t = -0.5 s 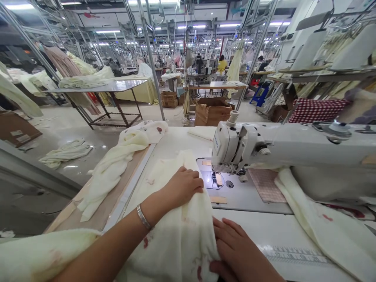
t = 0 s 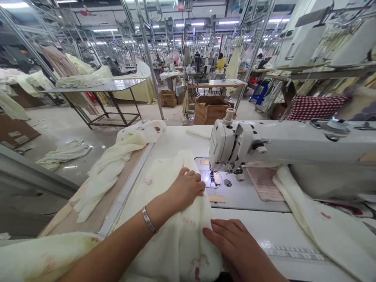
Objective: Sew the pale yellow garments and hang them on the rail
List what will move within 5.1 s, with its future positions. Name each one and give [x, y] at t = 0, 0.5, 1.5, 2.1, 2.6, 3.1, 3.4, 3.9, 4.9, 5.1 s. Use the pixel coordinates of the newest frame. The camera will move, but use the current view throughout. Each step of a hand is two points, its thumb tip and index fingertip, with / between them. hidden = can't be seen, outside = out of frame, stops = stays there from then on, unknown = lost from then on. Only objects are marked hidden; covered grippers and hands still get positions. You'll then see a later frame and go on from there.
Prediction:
pale yellow printed garment: [176, 227] [168, 206] [175, 192] [174, 183] [156, 194] [148, 197] [152, 198] [154, 196] [154, 184] [156, 184]
left hand: [203, 189]/[201, 192] [214, 214]/[213, 195] [211, 193]/[214, 189] [206, 177]/[205, 165] [186, 212]/[195, 198] [187, 212]/[191, 207] [204, 197]/[203, 200] [212, 213]/[209, 205] [209, 201]/[214, 188] [209, 200]/[214, 187]
right hand: [223, 247]/[205, 234] [225, 234]/[213, 234] [225, 213]/[214, 212] [208, 196]/[199, 189] [166, 166]/[164, 158] [223, 212]/[215, 211] [210, 225]/[208, 204] [226, 191]/[222, 192] unknown

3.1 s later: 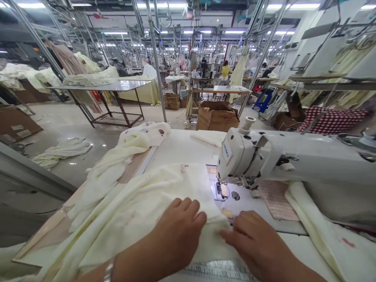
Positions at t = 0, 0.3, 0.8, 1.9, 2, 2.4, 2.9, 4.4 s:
pale yellow printed garment: [150, 208] [153, 209] [155, 207] [157, 193] [159, 192] [157, 187] [174, 225] [188, 233]
left hand: [191, 228]/[196, 223] [212, 213]/[210, 215] [220, 231]/[216, 221] [216, 217]/[222, 201] [217, 216]/[222, 200] [216, 196]/[216, 191] unknown
right hand: [234, 232]/[224, 230] [217, 245]/[215, 220] [235, 206]/[230, 206] unknown

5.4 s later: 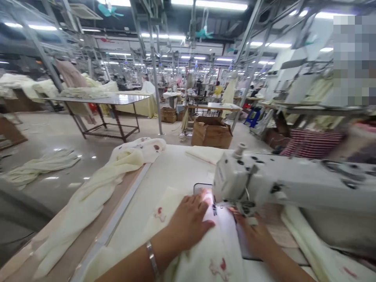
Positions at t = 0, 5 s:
pale yellow printed garment: [335, 262] [132, 246]
left hand: [214, 224]/[213, 204] outside/[222, 251]
right hand: [236, 214]/[228, 211] outside

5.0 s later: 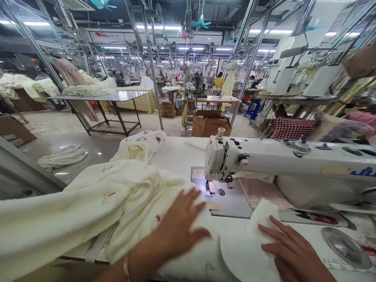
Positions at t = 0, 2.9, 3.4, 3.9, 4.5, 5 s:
pale yellow printed garment: [144, 208] [144, 199] [156, 201] [152, 199] [150, 172] [140, 196]
left hand: [209, 234]/[208, 206] [210, 206]/[211, 192] [216, 224]/[210, 201] [211, 217]/[207, 193] [200, 174]/[204, 163] [205, 201]/[197, 188]

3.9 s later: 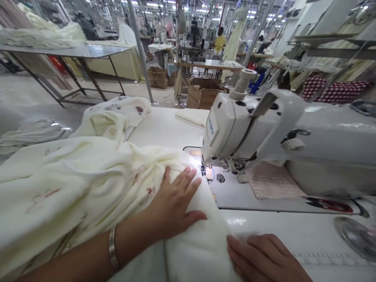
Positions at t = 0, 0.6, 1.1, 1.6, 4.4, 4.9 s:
pale yellow printed garment: [120, 196] [121, 155] [102, 191] [81, 221] [79, 216] [91, 210]
left hand: [207, 214]/[201, 181] [193, 156]/[198, 141] [199, 194]/[188, 174] [156, 166]/[156, 154] [192, 177]/[193, 178] [211, 208]/[207, 180]
right hand: [241, 256]/[228, 248] [205, 187]/[198, 182] unknown

